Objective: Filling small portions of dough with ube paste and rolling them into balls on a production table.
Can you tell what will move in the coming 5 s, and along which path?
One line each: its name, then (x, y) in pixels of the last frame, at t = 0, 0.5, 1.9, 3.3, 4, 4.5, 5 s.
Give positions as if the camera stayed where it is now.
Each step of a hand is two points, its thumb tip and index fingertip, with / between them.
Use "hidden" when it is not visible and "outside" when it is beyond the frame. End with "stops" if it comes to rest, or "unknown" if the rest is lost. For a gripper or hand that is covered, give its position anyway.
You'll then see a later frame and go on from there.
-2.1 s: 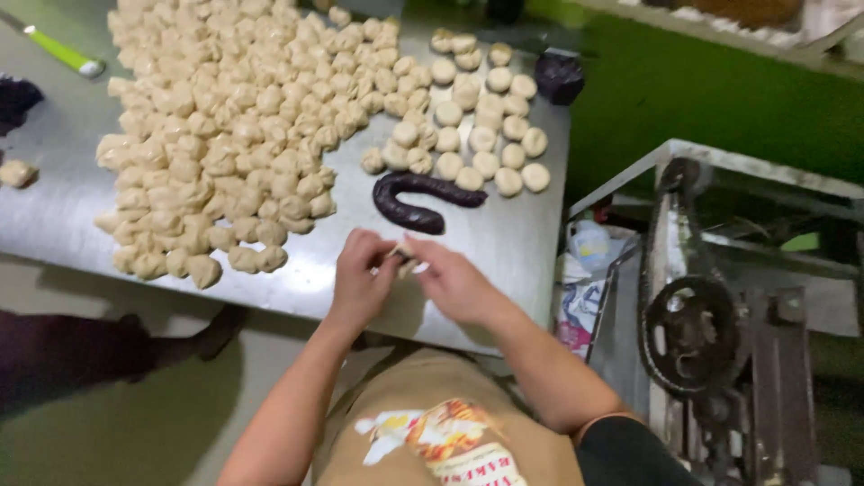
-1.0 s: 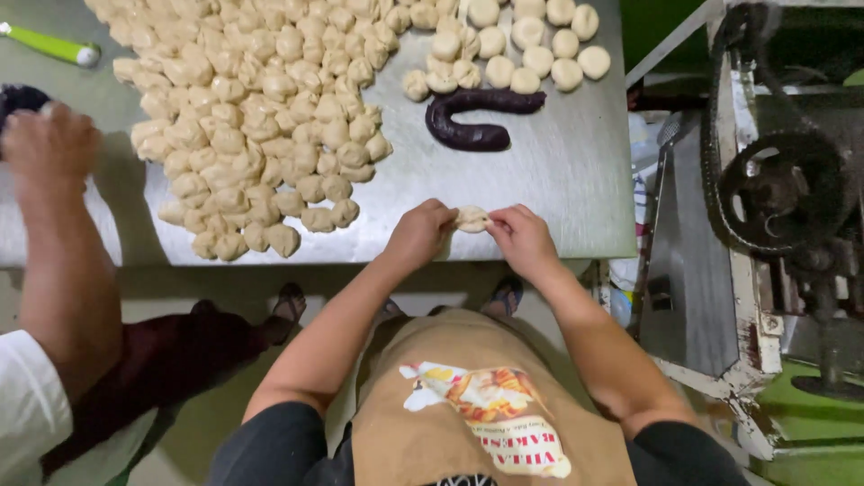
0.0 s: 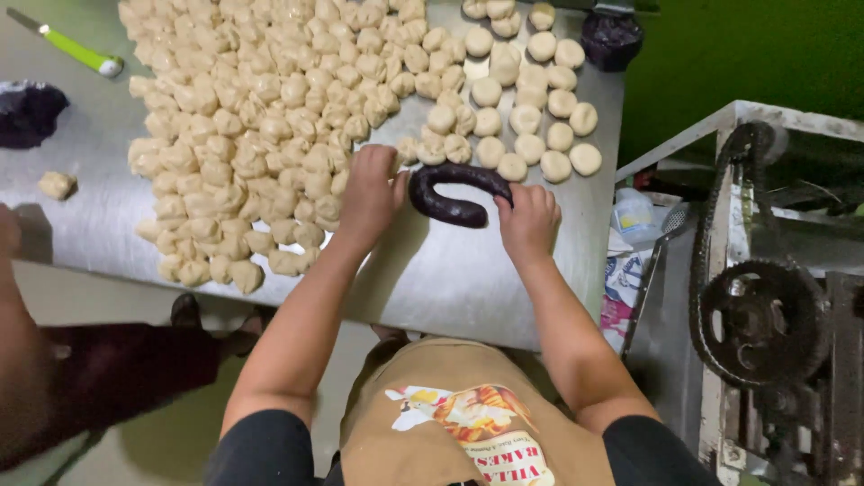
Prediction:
pale dough portion: hidden (433, 80) (437, 274) hidden hidden hidden hidden
pale dough portion: hidden hidden hidden (434, 88) (496, 156) (398, 196) (387, 225)
small ube paste piece: hidden (559, 229) hidden (543, 212) (497, 169) (441, 196) (382, 226)
left hand: (406, 177)/(397, 158) (434, 98)/(434, 86) (417, 274)/(421, 248) (442, 92)/(434, 87) (485, 162)/(494, 153) (391, 190)/(381, 187) (365, 231)/(382, 206)
right hand: (494, 201)/(510, 191) (554, 236)/(572, 219) (456, 276)/(463, 259) (534, 218)/(548, 208) (494, 177)/(508, 133) (453, 243)/(447, 212) (419, 239)/(409, 193)

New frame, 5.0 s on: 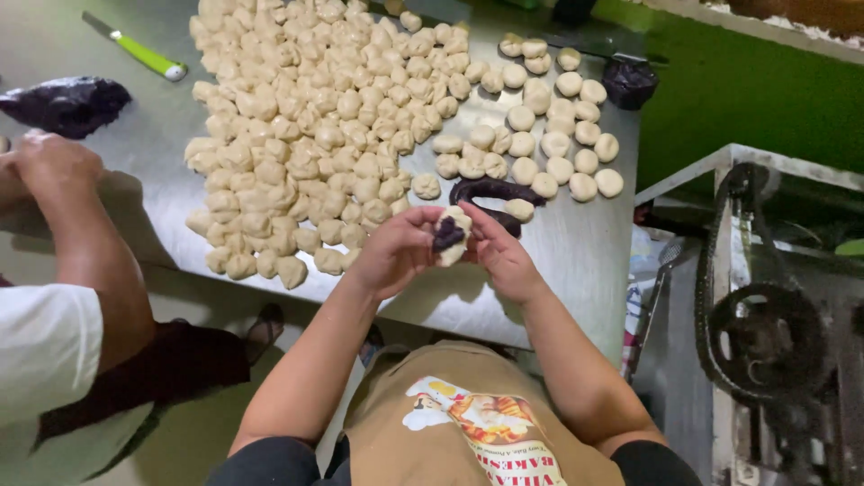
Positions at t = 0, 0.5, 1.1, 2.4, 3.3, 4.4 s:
purple ube paste log: (479, 188) (479, 188) (479, 188) (479, 188) (479, 188) (495, 202)
pale dough portion: (452, 235) (447, 268) (483, 303) (481, 299) (436, 167) hidden
small ube paste piece: (447, 235) (446, 268) hidden hidden hidden hidden
left hand: (435, 238)/(450, 216) (448, 271)/(450, 247) (481, 303)/(480, 291) (472, 292)/(469, 294) (453, 190)/(447, 164) (487, 203)/(470, 183)
right hand: (482, 249)/(469, 208) (461, 279)/(468, 262) (490, 312)/(489, 298) (479, 307)/(485, 295) (530, 216)/(535, 216) (507, 208)/(511, 188)

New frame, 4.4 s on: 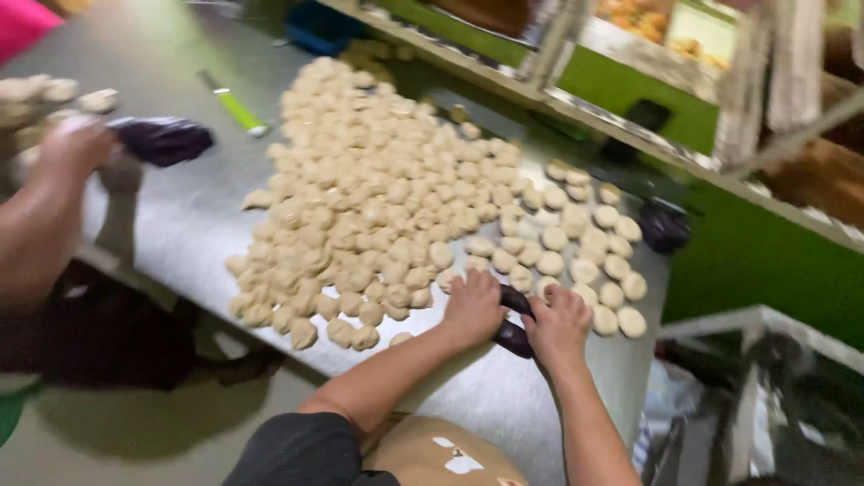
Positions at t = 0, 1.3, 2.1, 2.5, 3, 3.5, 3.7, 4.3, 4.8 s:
purple ube paste log: (513, 317) (504, 407) (486, 413) (519, 348) (507, 419) (516, 363) (502, 383) (494, 340) (495, 363)
left hand: (504, 311)/(493, 288) (501, 433)/(513, 383) (497, 453)/(506, 404) (529, 385)/(520, 298) outside/(507, 430) (510, 379)/(514, 324) (485, 397)/(496, 373) (482, 375)/(499, 312) (475, 379)/(479, 351)
right hand: (523, 319)/(531, 301) (499, 419)/(523, 381) (493, 435)/(510, 401) (526, 317)/(563, 297) (510, 454)/(519, 417) (530, 347)/(544, 338) (515, 384)/(524, 364) (495, 328)/(533, 317) (480, 386)/(493, 357)

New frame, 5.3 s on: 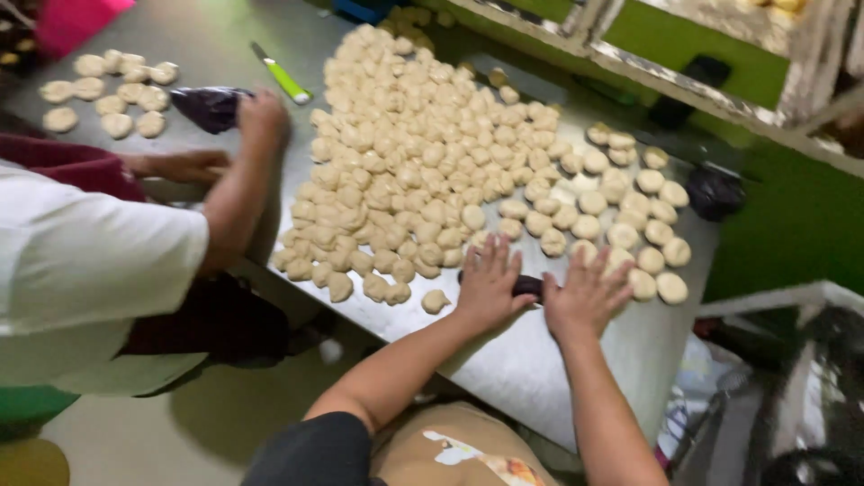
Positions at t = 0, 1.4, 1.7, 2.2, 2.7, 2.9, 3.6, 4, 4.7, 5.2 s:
purple ube paste log: (529, 285) (564, 269) (543, 260) stops
pale dough portion: (435, 301) (443, 324) (471, 308) (539, 363) (545, 364) (532, 350) (517, 339) (523, 338) (572, 188) hidden
small ube paste piece: hidden hidden (550, 323) (537, 352) (536, 347) (536, 345) hidden hidden hidden hidden
left hand: (538, 300)/(519, 255) (448, 328)/(445, 321) (474, 306)/(485, 307) (527, 360)/(540, 342) (535, 360)/(541, 345) (525, 340)/(531, 332) (508, 339)/(508, 336) (508, 318)/(507, 306) (564, 196)/(570, 175) (589, 197)/(586, 196)
right hand: (544, 272)/(582, 250) (607, 332)/(619, 334) (550, 327)/(562, 301) (534, 357)/(539, 353) (541, 358)/(546, 351) (532, 371)/(541, 335) (519, 348)/(525, 347) (519, 361)/(531, 338) (577, 306)/(588, 301) (635, 310)/(659, 288)

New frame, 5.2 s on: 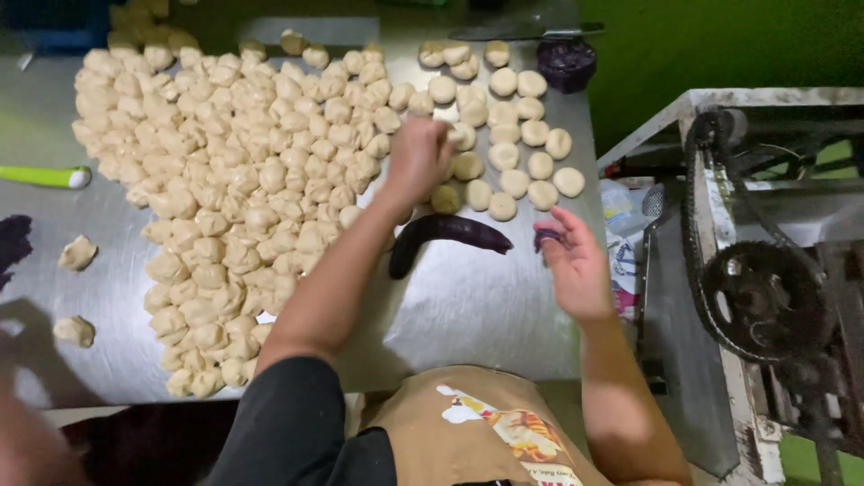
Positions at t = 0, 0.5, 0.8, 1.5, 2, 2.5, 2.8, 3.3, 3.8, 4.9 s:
pale dough portion: (456, 135) (490, 294) (468, 333) (463, 321) (473, 326) (406, 155) hidden hidden hidden hidden
pale dough portion: hidden hidden hidden hidden hidden hidden (422, 92) (482, 160) (483, 291) (465, 310)
small ube paste piece: (547, 239) (501, 301) (464, 335) hidden hidden hidden hidden hidden hidden hidden
small ube paste piece: hidden hidden hidden hidden hidden hidden hidden (526, 207) (482, 293) hidden
left hand: (454, 144)/(450, 142) (483, 299)/(479, 285) (468, 350)/(459, 321) (459, 325)/(456, 317) (472, 331)/(462, 324) (414, 162)/(405, 142) (421, 107)/(424, 87) (470, 156)/(474, 128) (471, 284)/(470, 278) (459, 318)/(456, 315)
right hand: (547, 242)/(557, 209) (507, 305)/(488, 278) (473, 339)/(465, 317) (469, 328)/(468, 321) (492, 256)/(498, 235) (499, 234)/(503, 229) (497, 236)/(501, 223) (525, 212)/(538, 170) (506, 299)/(484, 278) (469, 317)/(471, 309)

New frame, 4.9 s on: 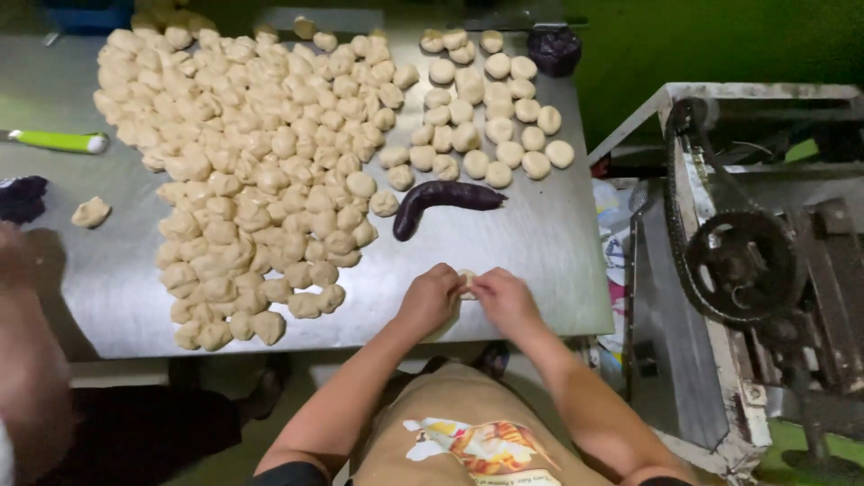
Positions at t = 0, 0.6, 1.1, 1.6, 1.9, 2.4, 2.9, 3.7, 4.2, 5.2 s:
pale dough portion: hidden hidden hidden (494, 180) (494, 243) (472, 295) (467, 287) (493, 312) (414, 176) hidden
small ube paste piece: hidden hidden (556, 214) (503, 197) (496, 249) (471, 296) hidden hidden hidden hidden
left hand: (462, 290)/(459, 289) (484, 290)/(475, 283) (417, 110)/(413, 98) (481, 168)/(490, 164) (483, 257)/(490, 232) (470, 307)/(469, 278) (458, 294)/(461, 277) (490, 315)/(491, 307) (421, 175)/(411, 149) (427, 245)/(430, 241)
right hand: (472, 291)/(473, 284) (481, 210)/(485, 193) (548, 218)/(561, 208) (503, 208)/(513, 164) (495, 254)/(491, 243) (483, 308)/(472, 283) (485, 299)/(485, 285) (461, 221)/(460, 187) (471, 226)/(481, 200) (541, 187)/(544, 182)

